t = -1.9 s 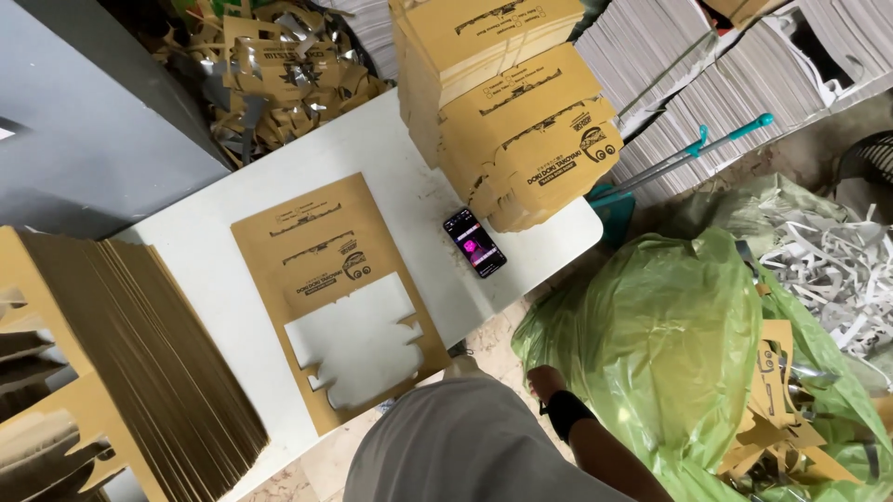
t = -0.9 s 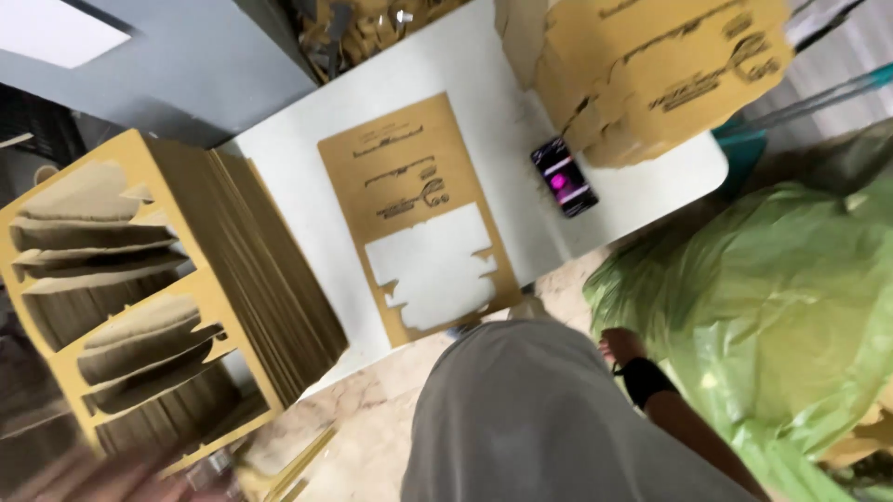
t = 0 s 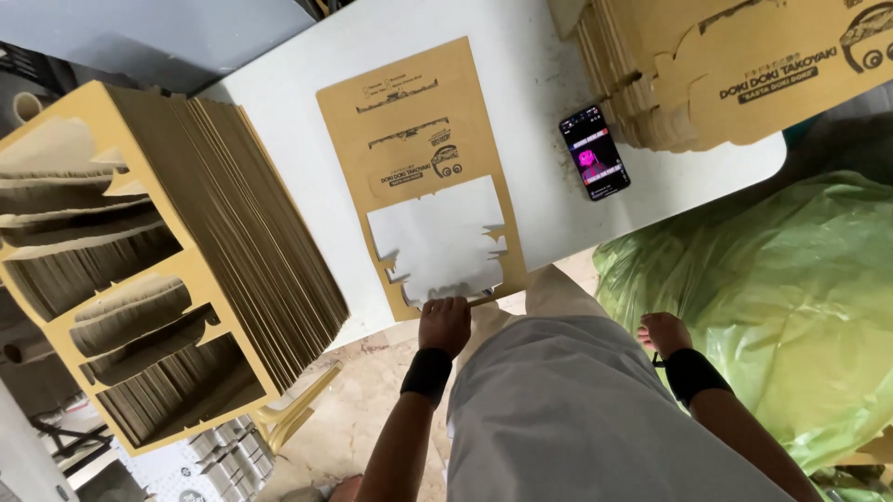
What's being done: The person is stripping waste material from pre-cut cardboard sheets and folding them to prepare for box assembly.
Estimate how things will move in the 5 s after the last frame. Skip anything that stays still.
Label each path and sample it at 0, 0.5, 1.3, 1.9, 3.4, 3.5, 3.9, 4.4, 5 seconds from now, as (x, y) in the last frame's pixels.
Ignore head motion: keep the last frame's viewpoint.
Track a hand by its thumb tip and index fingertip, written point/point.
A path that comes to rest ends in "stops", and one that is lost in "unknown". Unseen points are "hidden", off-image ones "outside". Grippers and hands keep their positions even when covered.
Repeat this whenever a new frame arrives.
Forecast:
thin bundle of die-cut brown cardboard sheets: (421, 184) (431, 151) (413, 220) (474, 173) (460, 174) (462, 184) (459, 189) (455, 188) (450, 196)
left hand: (467, 305)/(462, 308) (452, 242)/(452, 221) outside/(365, 215) outside/(87, 169) unknown
right hand: (633, 318)/(635, 317) (598, 280)/(598, 276) (540, 276)/(538, 216) (538, 235)/(537, 221) (517, 246)/(543, 237) (535, 248)/(549, 244) (535, 256)/(551, 245) (440, 292)/(456, 301) (437, 310)/(452, 304)

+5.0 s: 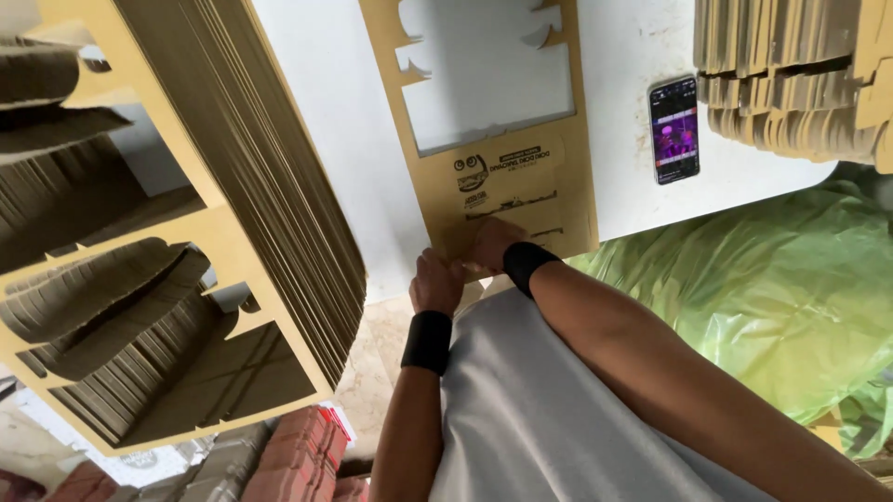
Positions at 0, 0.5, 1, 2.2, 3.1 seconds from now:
left hand: (456, 263)/(437, 262) (472, 252)/(458, 255) (465, 268)/(475, 256) (558, 244)/(578, 176) (546, 240)/(559, 177)
right hand: (473, 274)/(491, 269) (492, 267)/(485, 260) (506, 261)/(540, 261) (583, 241)/(587, 226) (587, 221)/(574, 254)

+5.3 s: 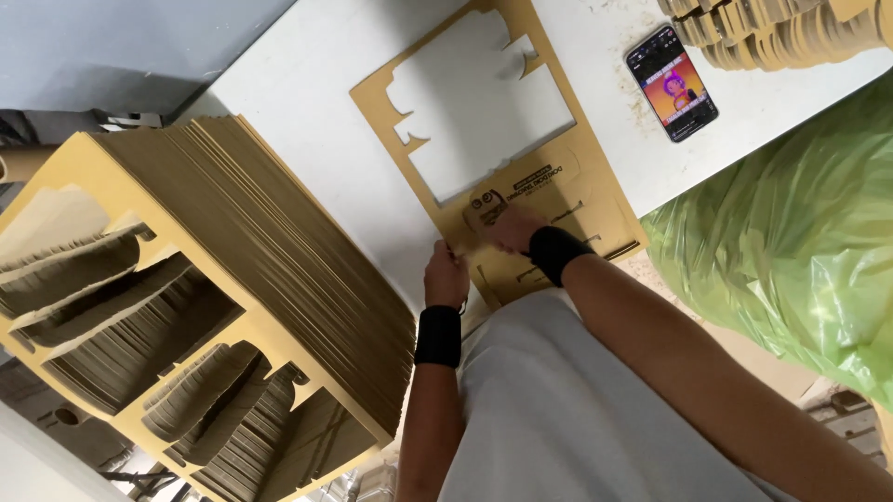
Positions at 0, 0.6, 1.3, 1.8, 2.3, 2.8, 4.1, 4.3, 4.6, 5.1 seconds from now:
left hand: (460, 252)/(454, 249) (481, 261)/(474, 250) (487, 248)/(481, 256) (475, 243)/(465, 246) (472, 229)/(454, 218) (488, 227)/(461, 197) (467, 248)/(424, 239) (524, 206)/(462, 193) (575, 176)/(488, 164) (568, 180)/(488, 162)
right hand: (489, 233)/(501, 244) (495, 246)/(509, 252) (498, 241)/(511, 239) (512, 257)/(522, 261) (511, 260)/(519, 263) (507, 262)/(515, 263) (587, 168)/(595, 159) (592, 166)/(594, 169) (587, 173)/(589, 174) (560, 175)/(580, 178)

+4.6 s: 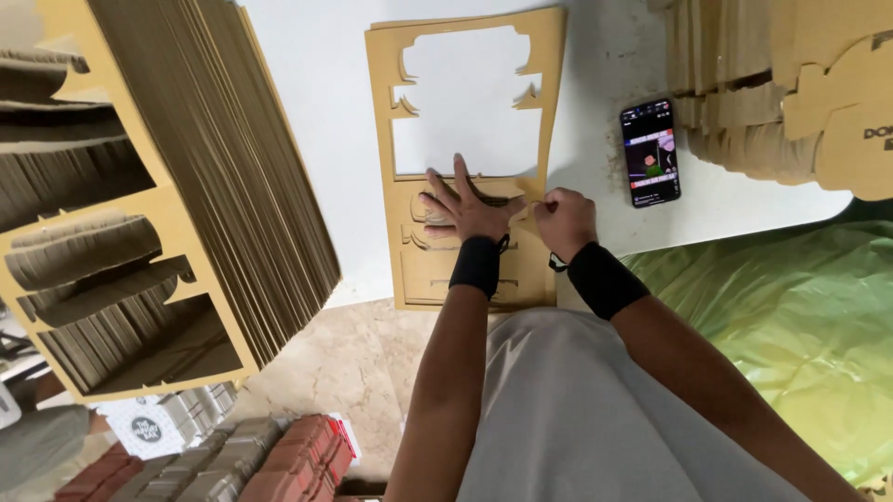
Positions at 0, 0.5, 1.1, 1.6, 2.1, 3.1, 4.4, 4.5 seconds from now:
left hand: (528, 202)/(455, 157) (521, 203)/(456, 156) (515, 203)/(453, 152) (540, 220)/(468, 164) (540, 220)/(456, 177) (533, 219)/(454, 178) (527, 252)/(489, 180) (530, 251)/(487, 182)
right hand: (542, 205)/(544, 207) (517, 196)/(535, 208) (521, 206)/(542, 212) (549, 219)/(551, 203) (544, 228)/(547, 225) (542, 231)/(545, 232) (546, 237)/(537, 257) (535, 253)/(545, 259)

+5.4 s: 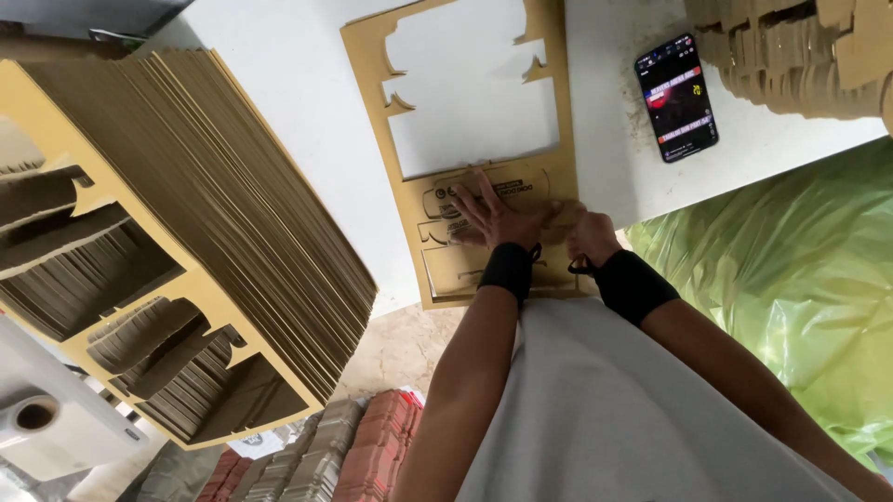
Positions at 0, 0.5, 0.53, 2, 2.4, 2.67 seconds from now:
right hand: (573, 209)/(568, 231) (573, 215)/(580, 222) (572, 211)/(580, 221) (562, 216)/(574, 195) (564, 214)/(568, 210) (564, 210)/(571, 213)

